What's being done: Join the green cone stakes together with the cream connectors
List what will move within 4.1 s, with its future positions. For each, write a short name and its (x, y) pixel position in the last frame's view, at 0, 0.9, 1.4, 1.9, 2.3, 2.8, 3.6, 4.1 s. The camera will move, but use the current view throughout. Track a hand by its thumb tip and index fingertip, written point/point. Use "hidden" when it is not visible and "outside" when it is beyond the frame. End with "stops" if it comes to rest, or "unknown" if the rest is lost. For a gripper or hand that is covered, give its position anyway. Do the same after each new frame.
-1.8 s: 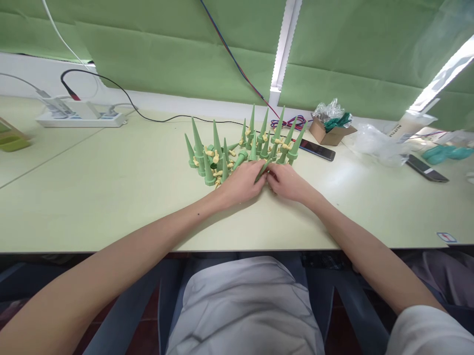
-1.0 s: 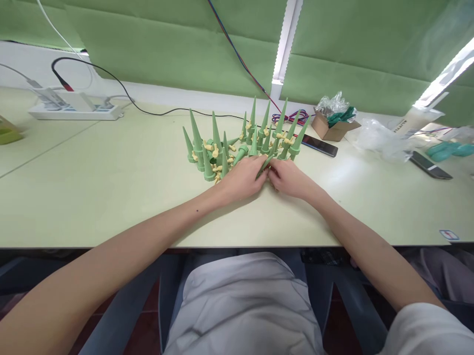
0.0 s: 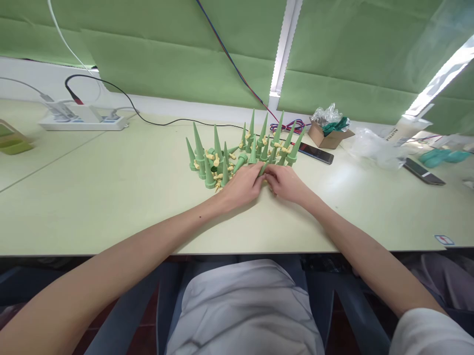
green cone stake: (261, 174) (257, 166) (256, 166) (253, 164) stops
left hand: (263, 175)/(263, 181) (264, 170)/(261, 176) (263, 170)/(259, 177) (260, 167)/(259, 172) (258, 164)/(258, 166) (257, 162)/(258, 164) (259, 166)/(260, 168) (262, 165)/(259, 168)
right hand: (268, 175)/(264, 182) (267, 165)/(267, 172) (266, 165)/(269, 169) (265, 167)/(264, 169) (265, 164)/(269, 169) (262, 165)/(267, 169) (261, 164)/(267, 170) (262, 161)/(267, 169)

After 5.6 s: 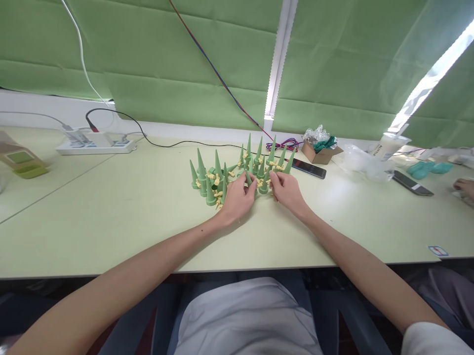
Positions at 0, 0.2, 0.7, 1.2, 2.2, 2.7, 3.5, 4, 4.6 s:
green cone stake: (249, 181) (250, 180) (251, 182) (245, 172) (245, 173) (249, 176) (253, 186) (250, 180) (249, 181)
left hand: (257, 181)/(256, 186) (257, 183)/(256, 188) (257, 185)/(255, 189) (255, 172)/(254, 174) (253, 171)/(253, 174) (255, 176)/(254, 182) (259, 188)/(258, 194) (256, 183)/(255, 188) (255, 183)/(255, 188)
right hand: (269, 171)/(273, 189) (267, 178)/(271, 189) (263, 187)/(265, 189) (257, 197)/(258, 201) (249, 212)/(248, 214) (262, 187)/(262, 189) (264, 189)/(259, 194) (263, 186)/(260, 191) (264, 185)/(262, 192)

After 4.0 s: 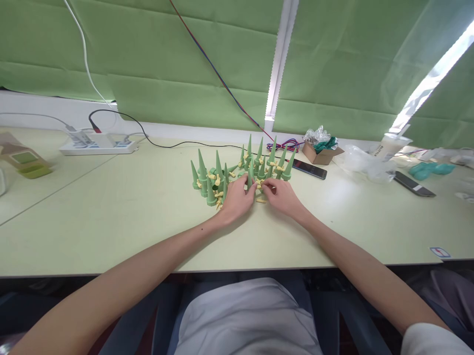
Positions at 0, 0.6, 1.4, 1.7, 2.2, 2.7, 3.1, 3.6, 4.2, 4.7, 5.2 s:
right hand: (263, 186)/(261, 192) (265, 186)/(262, 192) (264, 187)/(263, 193) (264, 188)/(263, 194) (263, 191)/(265, 197) (264, 194)/(267, 200) (264, 189)/(268, 198) (267, 183)/(270, 194) (270, 181)/(272, 192) (264, 184)/(268, 196) (262, 181)/(270, 196)

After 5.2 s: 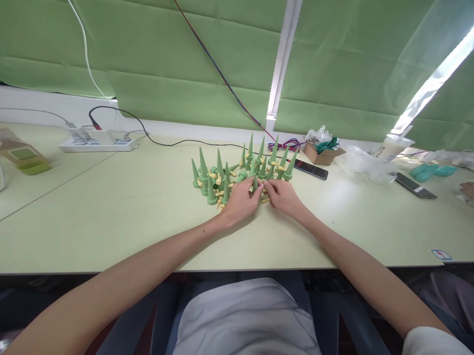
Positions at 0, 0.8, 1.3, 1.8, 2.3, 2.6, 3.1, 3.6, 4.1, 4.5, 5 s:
green cone stake: (255, 184) (254, 184) (254, 183) (257, 186) (258, 190) (259, 191) stops
right hand: (263, 180)/(271, 196) (263, 181)/(271, 195) (263, 184)/(265, 193) (264, 188)/(270, 198) (266, 192)/(270, 200) (267, 192)/(270, 201) stops

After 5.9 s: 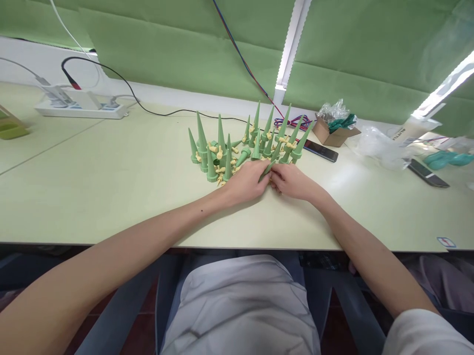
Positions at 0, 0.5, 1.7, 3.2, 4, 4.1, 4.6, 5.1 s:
green cone stake: (265, 173) (267, 174) (262, 162) (262, 162) (263, 162) (264, 162) (264, 170) (267, 170)
left hand: (268, 175)/(265, 181) (270, 177)/(267, 183) (269, 162)/(267, 169) (272, 163)/(269, 170) (273, 164)/(268, 169) (273, 164)/(269, 171) (272, 171)/(263, 179) (273, 170)/(265, 178)
right hand: (274, 176)/(274, 184) (275, 178)/(276, 185) (268, 154)/(271, 166) (270, 151)/(278, 172) (270, 152)/(277, 173) (269, 153)/(277, 173) (265, 163)/(277, 184) (267, 157)/(281, 179)

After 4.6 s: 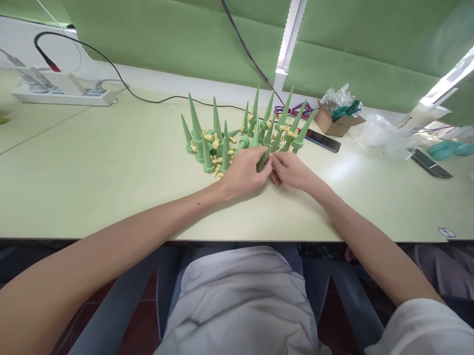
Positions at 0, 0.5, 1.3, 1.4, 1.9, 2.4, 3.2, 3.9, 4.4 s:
green cone stake: (263, 161) (265, 160) (261, 154) (261, 154) (259, 150) (257, 149) (257, 149) (259, 151) (260, 155)
left hand: (271, 162)/(262, 170) (272, 161)/(264, 169) (271, 155)/(268, 162) (271, 156)/(268, 162) (270, 152)/(265, 159) (269, 151)/(264, 159) (268, 150)/(262, 158) (269, 153)/(265, 160) (269, 155)/(261, 166)
right hand: (263, 153)/(276, 175) (266, 147)/(280, 170) (268, 142)/(278, 167) (267, 142)/(280, 168) (267, 143)/(276, 163) (267, 143)/(273, 160) (267, 143)/(274, 160) (267, 142)/(272, 164) (266, 143)/(273, 169)

